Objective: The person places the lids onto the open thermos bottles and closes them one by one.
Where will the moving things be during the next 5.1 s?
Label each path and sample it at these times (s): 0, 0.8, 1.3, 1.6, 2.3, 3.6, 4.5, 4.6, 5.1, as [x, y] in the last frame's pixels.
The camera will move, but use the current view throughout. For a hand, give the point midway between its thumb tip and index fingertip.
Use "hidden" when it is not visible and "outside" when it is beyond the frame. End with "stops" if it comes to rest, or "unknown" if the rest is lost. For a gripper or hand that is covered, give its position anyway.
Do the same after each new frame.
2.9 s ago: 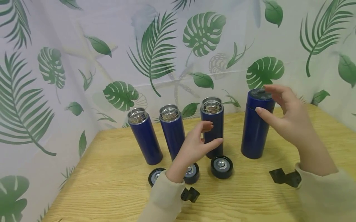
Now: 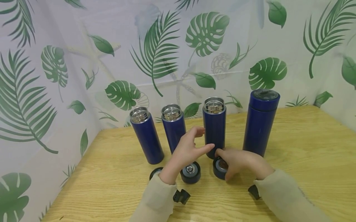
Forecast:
dark blue thermos bottle: [214, 128] [214, 128] [214, 128] [214, 128] [215, 129] [225, 143] [225, 145] stops
blue and black thermos lid: [223, 168] [233, 151] [239, 139] [240, 139] [237, 133] [255, 116] [234, 106] [232, 108] [229, 111]
left hand: [213, 134] [213, 127] [213, 114] [213, 114] [217, 123] [227, 134] stops
right hand: [222, 164] [232, 147] [236, 137] [237, 136] [236, 129] [251, 112] [234, 106] [233, 107] [228, 110]

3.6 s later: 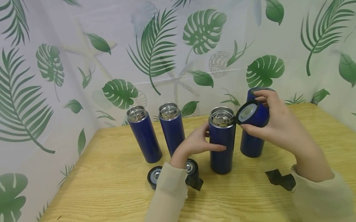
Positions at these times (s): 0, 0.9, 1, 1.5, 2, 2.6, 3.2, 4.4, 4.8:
blue and black thermos lid: [252, 115] [232, 105] [229, 107] [226, 110] [225, 112] [225, 114] stops
right hand: [248, 110] [231, 104] [230, 105] [225, 109] [225, 111] [223, 113] [226, 109] [224, 109] [221, 111]

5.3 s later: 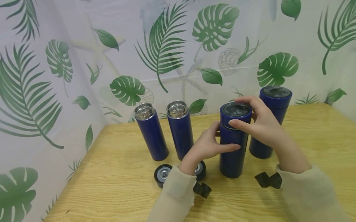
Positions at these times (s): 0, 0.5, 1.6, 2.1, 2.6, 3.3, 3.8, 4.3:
right hand: [234, 111] [239, 107] [235, 107] [237, 107] stops

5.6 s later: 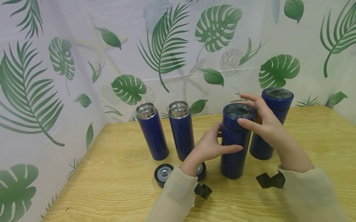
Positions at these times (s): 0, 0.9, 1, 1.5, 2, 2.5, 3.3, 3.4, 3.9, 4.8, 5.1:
right hand: [240, 108] [239, 109] [237, 109] [242, 107] [238, 109] [237, 111] [235, 113] [236, 112] [237, 112] [233, 114] [233, 113]

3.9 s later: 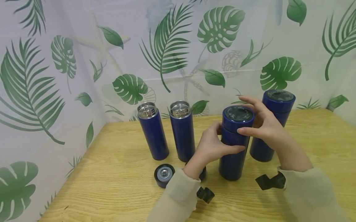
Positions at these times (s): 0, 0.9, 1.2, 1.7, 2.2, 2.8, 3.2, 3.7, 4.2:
blue and black thermos lid: [238, 119] [236, 119] [236, 120] [237, 120] [233, 117] stops
right hand: [239, 113] [235, 115] [234, 115] [233, 115] [231, 111] [233, 110] stops

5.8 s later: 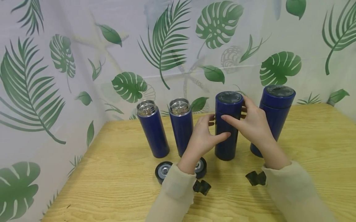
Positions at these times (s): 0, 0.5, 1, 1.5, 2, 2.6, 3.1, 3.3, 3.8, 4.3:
left hand: [224, 122] [226, 123] [222, 120] [220, 118] [221, 118] [210, 119] [200, 124] [196, 124] [186, 121] [176, 118]
right hand: [231, 105] [232, 104] [234, 101] [239, 99] [240, 99] [234, 97] [232, 100] [229, 101] [218, 107] [207, 106]

